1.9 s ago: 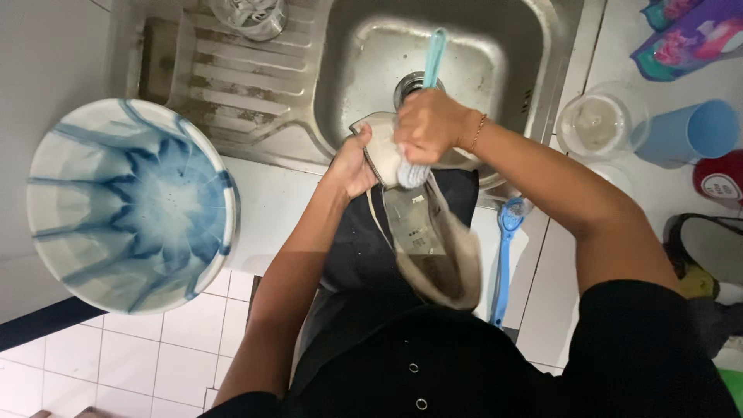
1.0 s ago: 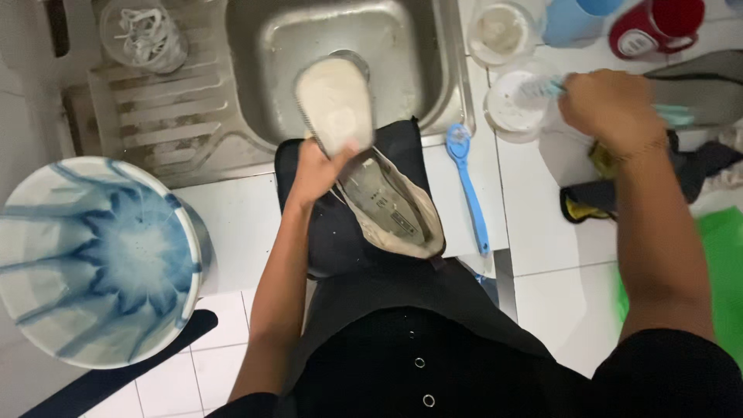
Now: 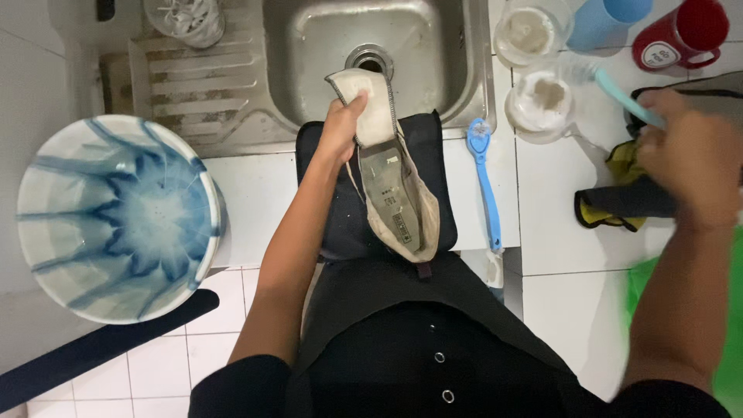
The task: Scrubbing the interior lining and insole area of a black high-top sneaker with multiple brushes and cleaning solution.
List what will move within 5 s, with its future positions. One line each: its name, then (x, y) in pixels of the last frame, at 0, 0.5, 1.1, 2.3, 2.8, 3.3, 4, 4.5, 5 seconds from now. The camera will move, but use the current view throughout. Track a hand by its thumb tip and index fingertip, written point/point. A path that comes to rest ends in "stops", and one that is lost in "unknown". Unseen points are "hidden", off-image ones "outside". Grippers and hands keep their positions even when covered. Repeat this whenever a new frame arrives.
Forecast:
black high-top sneaker with beige lining: (389, 176) (394, 181) (382, 163) (385, 150) (384, 160) (387, 162) (389, 167) (394, 165) (395, 165)
mint green scrub brush: (621, 95) (410, 148) (390, 176) (388, 197) (392, 195) (404, 206) (407, 173) (426, 152) (409, 165)
left hand: (366, 97)/(374, 98) (361, 95)/(362, 107) (352, 95)/(359, 124) (363, 108)/(374, 127) (352, 108)/(361, 114) (353, 113)/(362, 132) (339, 109)/(353, 122) (339, 114)/(353, 125) (338, 108)/(354, 119)
right hand: (652, 142)/(647, 109) (440, 178)/(447, 182) (389, 178)/(382, 177) (374, 175)/(375, 177) (373, 175)/(375, 179) (394, 209)/(395, 218) (404, 161)/(411, 173) (423, 145)/(427, 146) (402, 158)/(397, 167)

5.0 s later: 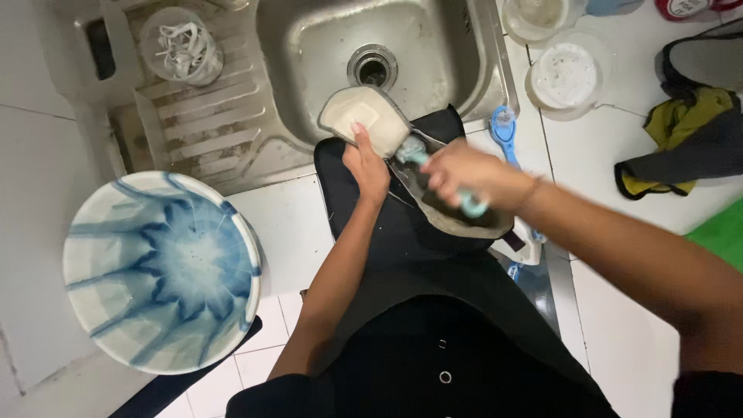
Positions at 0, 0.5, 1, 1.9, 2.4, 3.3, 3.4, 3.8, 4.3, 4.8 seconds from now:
black high-top sneaker with beige lining: (423, 174) (417, 169) (415, 166) (425, 171) (425, 167) (420, 159) (416, 160) (416, 160) (422, 163) (432, 163)
mint green scrub brush: (441, 176) (436, 202) (423, 191) (447, 173) (448, 162) (442, 180) (433, 181) (442, 185) (444, 157) (515, 85)
left hand: (355, 127)/(371, 134) (353, 133)/(361, 131) (359, 142)/(378, 149) (365, 137)/(385, 154) (366, 137)/(383, 157) (364, 142)/(380, 153) (364, 144)/(380, 155) (362, 147)/(377, 156) (369, 151)/(372, 146) (346, 126)/(364, 147)
right hand: (432, 171)/(429, 181) (428, 200)/(412, 206) (404, 198)/(411, 205) (431, 174)/(435, 179) (434, 159)/(435, 167) (430, 185)/(423, 192) (416, 185)/(413, 192) (418, 184)/(415, 192) (422, 160)/(435, 166) (511, 88)/(511, 121)

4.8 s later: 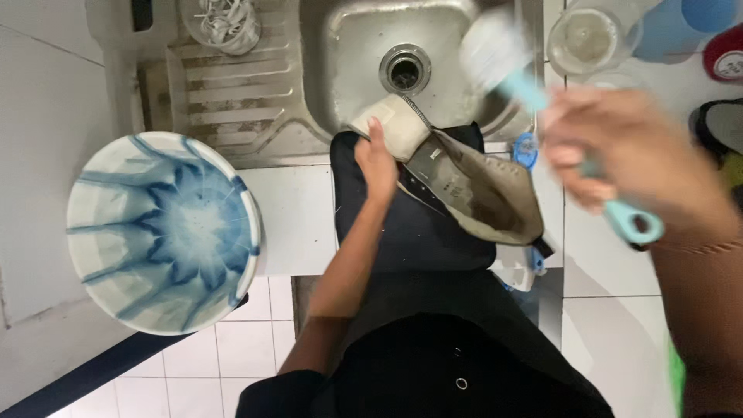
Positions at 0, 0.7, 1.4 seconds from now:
black high-top sneaker with beige lining: (450, 176) (420, 170) (432, 177)
mint green scrub brush: (557, 122) (626, 131) (617, 137)
left hand: (373, 124)/(387, 148) (375, 83)/(380, 88) (458, 242)/(445, 236)
right hand: (552, 125)/(545, 157) (618, 185)/(620, 152) (628, 164)/(625, 150)

